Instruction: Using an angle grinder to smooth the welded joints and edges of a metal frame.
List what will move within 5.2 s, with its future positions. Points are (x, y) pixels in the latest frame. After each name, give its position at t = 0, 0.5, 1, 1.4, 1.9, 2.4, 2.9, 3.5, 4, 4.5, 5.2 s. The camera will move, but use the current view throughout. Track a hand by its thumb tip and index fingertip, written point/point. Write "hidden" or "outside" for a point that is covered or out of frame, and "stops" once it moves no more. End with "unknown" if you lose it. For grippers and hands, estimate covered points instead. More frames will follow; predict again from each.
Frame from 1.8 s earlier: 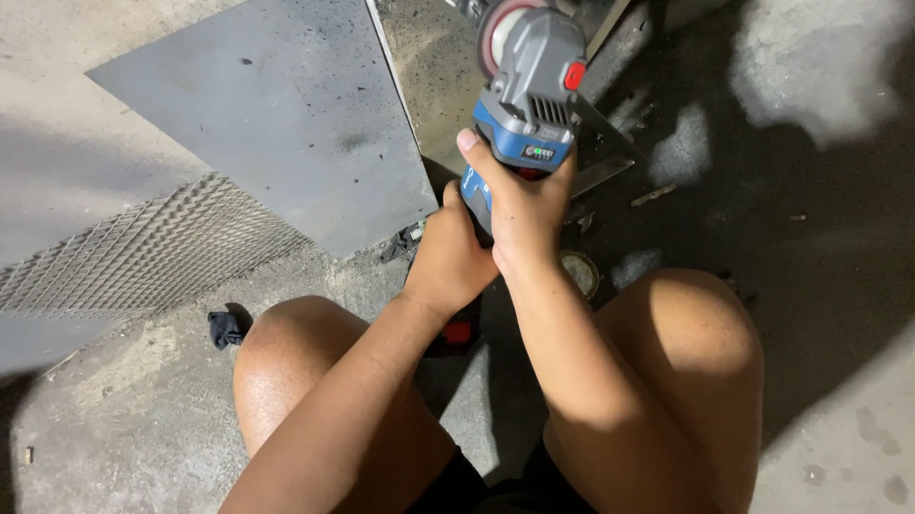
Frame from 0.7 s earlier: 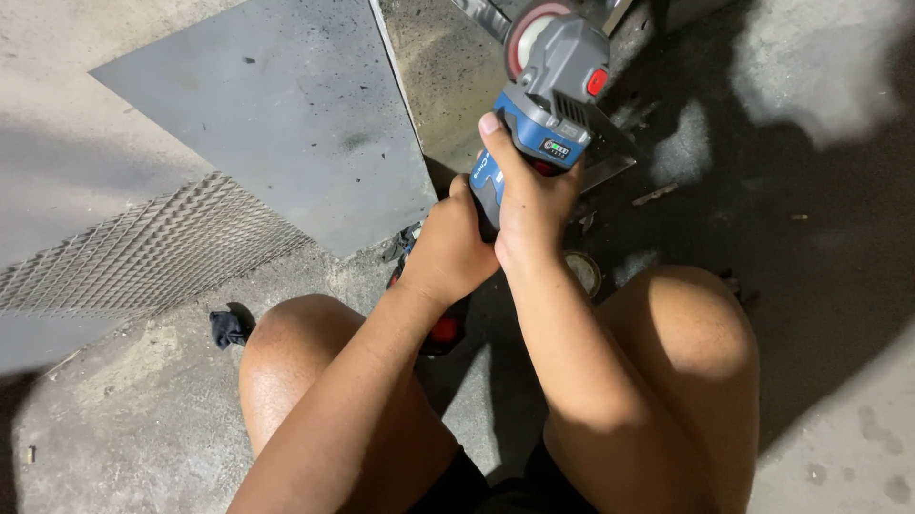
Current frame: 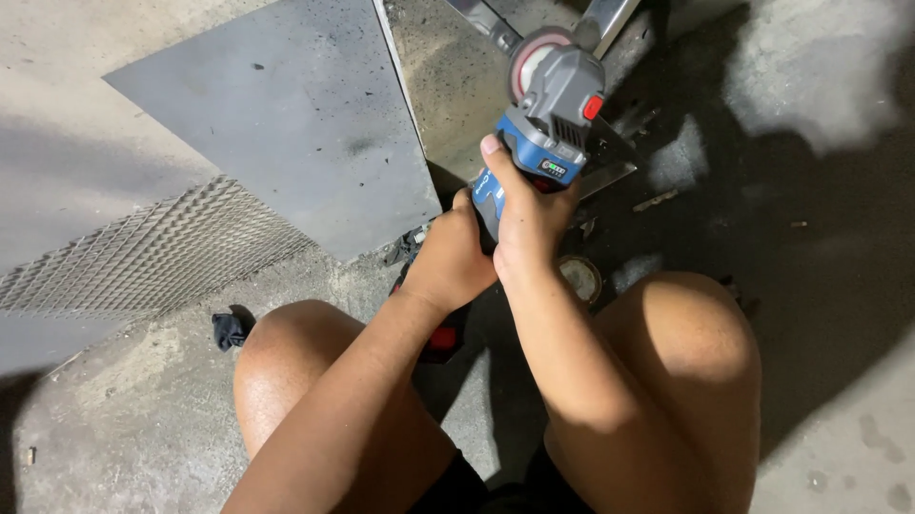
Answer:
blue and gray cordless angle grinder: (538, 151) (520, 150) (521, 152) (523, 157) (537, 163) (524, 154) stops
left hand: (508, 245)/(464, 193) (508, 240)/(459, 189) (512, 243)/(463, 194) (509, 245)/(460, 196) (500, 252)/(470, 204) (519, 241)/(467, 193) (515, 248)/(465, 199) (514, 247)/(467, 197) (519, 245)/(468, 200) (529, 247)/(467, 200) (519, 251)/(469, 204)
right hand: (488, 138)/(535, 142) (456, 136)/(524, 128) (458, 145)/(521, 130) (464, 150)/(523, 136) (493, 155)/(535, 154) (458, 147)/(525, 127) (472, 159)/(527, 146) (464, 153)/(525, 137) (460, 153)/(523, 137) (451, 159)/(518, 134) (463, 157)/(520, 141)

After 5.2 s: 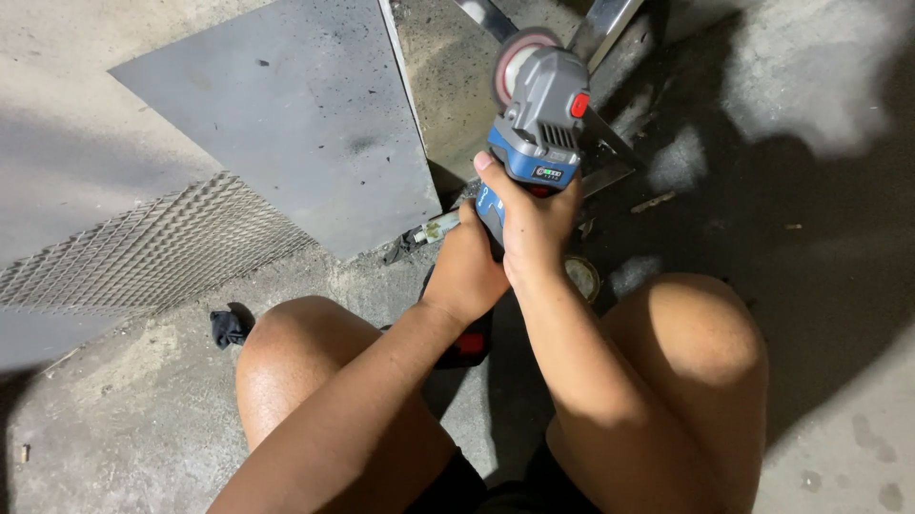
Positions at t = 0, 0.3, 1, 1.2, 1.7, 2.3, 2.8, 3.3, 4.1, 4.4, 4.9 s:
left hand: (523, 251)/(473, 204) (534, 252)/(475, 204) (528, 250)/(475, 204) (518, 248)/(473, 201) (504, 256)/(476, 210) (506, 249)/(477, 202) (508, 250)/(475, 201) (526, 237)/(470, 190) (508, 257)/(469, 207) (516, 250)/(471, 201) (531, 247)/(467, 198)
right hand: (471, 157)/(526, 142) (458, 161)/(524, 135) (460, 159)/(525, 138) (473, 151)/(534, 142) (508, 153)/(542, 162) (495, 148)/(544, 149) (487, 156)/(536, 152) (460, 144)/(530, 124) (481, 158)/(529, 158) (471, 157)/(528, 142) (456, 157)/(523, 134)

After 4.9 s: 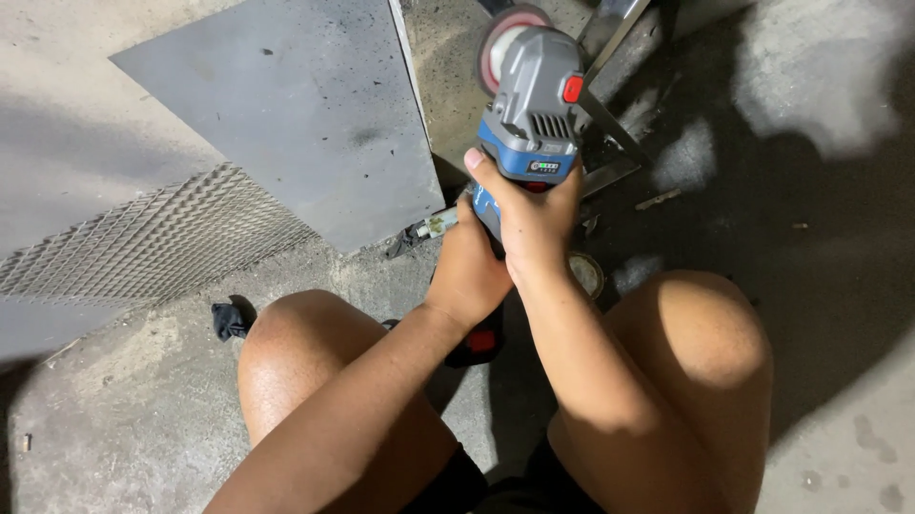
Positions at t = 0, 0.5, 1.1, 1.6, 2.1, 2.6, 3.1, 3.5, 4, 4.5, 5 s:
blue and gray cordless angle grinder: (525, 156) (528, 148) (540, 157) (528, 151) (534, 151) (532, 144) (527, 141) (547, 144) (531, 143) (541, 149) (545, 148)
left hand: (534, 243)/(469, 194) (534, 243)/(474, 194) (525, 251)/(481, 204) (535, 240)/(476, 194) (535, 249)/(479, 204) (536, 241)/(476, 191) (530, 240)/(470, 189) (525, 239)/(482, 188) (535, 234)/(475, 184) (528, 246)/(480, 196) (516, 238)/(479, 190)
right hand: (459, 152)/(527, 128) (457, 148)/(528, 123) (477, 151)/(533, 139) (457, 149)/(527, 124) (470, 148)/(530, 126) (461, 138)/(528, 116) (456, 136)/(527, 110) (490, 129)/(546, 123) (460, 141)/(532, 112) (483, 147)/(538, 133) (491, 135)/(539, 132)

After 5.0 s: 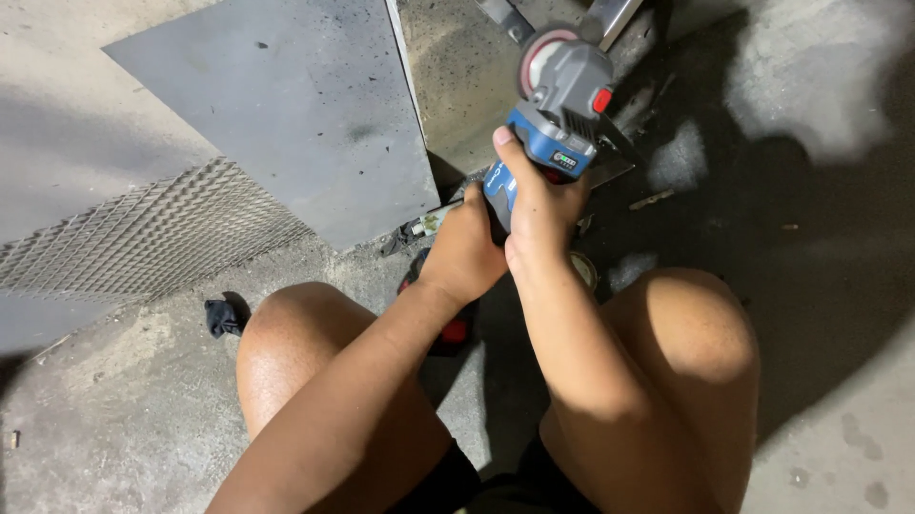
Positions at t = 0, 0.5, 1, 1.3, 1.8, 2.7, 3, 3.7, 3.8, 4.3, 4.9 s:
blue and gray cordless angle grinder: (545, 147) (531, 146) (539, 140) (539, 136) (555, 160) (568, 165) (566, 164) (560, 167) stops
left hand: (515, 236)/(479, 188) (518, 234)/(472, 185) (531, 237)/(479, 188) (527, 231)/(477, 182) (509, 242)/(483, 198) (509, 241)/(496, 203) (516, 241)/(496, 202) (516, 244)/(493, 204) stops
right hand: (492, 133)/(538, 131) (469, 138)/(531, 123) (476, 127)/(539, 112) (478, 126)/(541, 113) (521, 137)/(548, 148) (525, 149)/(560, 159) (523, 148)/(562, 157) (516, 151)/(560, 159) (515, 152)/(558, 158) (516, 168)/(554, 177) (518, 160)/(546, 163)

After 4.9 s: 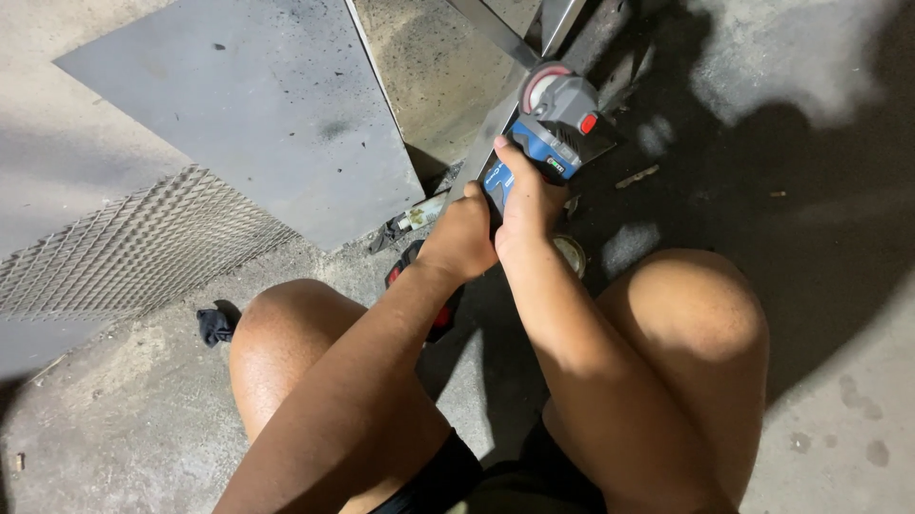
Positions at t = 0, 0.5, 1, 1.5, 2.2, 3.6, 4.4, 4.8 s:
blue and gray cordless angle grinder: (538, 150) (538, 144) (536, 134) (535, 134) (527, 226) (554, 198) (520, 228) (497, 253)
left hand: (493, 229)/(472, 193) (499, 228)/(473, 186) (500, 227)/(471, 182) (507, 230)/(476, 188) (505, 318)/(476, 279) (570, 286)/(529, 265) (540, 299)/(526, 285) (521, 309)/(513, 296)
right hand: (494, 141)/(524, 143) (492, 130)/(524, 139) (494, 121)/(522, 125) (478, 124)/(522, 122) (482, 237)/(515, 208) (512, 189)/(528, 199) (587, 230)/(595, 213) (710, 262)/(721, 257)

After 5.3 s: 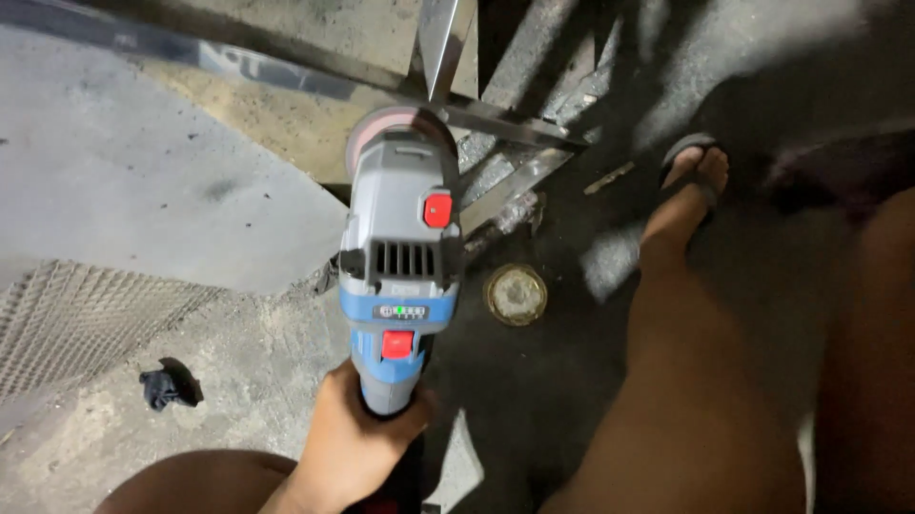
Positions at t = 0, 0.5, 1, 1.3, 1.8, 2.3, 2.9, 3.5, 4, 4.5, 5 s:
blue and gray cordless angle grinder: (397, 314) (410, 318) (412, 312) (434, 288) (466, 246) (449, 235) (454, 236) (441, 232) stops
pinkish-purple rag: (832, 174) (825, 324) (494, 383) (452, 376) (361, 361) stops
left hand: (424, 404)/(414, 381) (417, 430)/(406, 395) (411, 428)/(408, 386) (435, 408)/(427, 355) (480, 367)/(447, 311) (471, 344)/(439, 307) (468, 336)/(440, 300) (466, 333)/(433, 290) stops

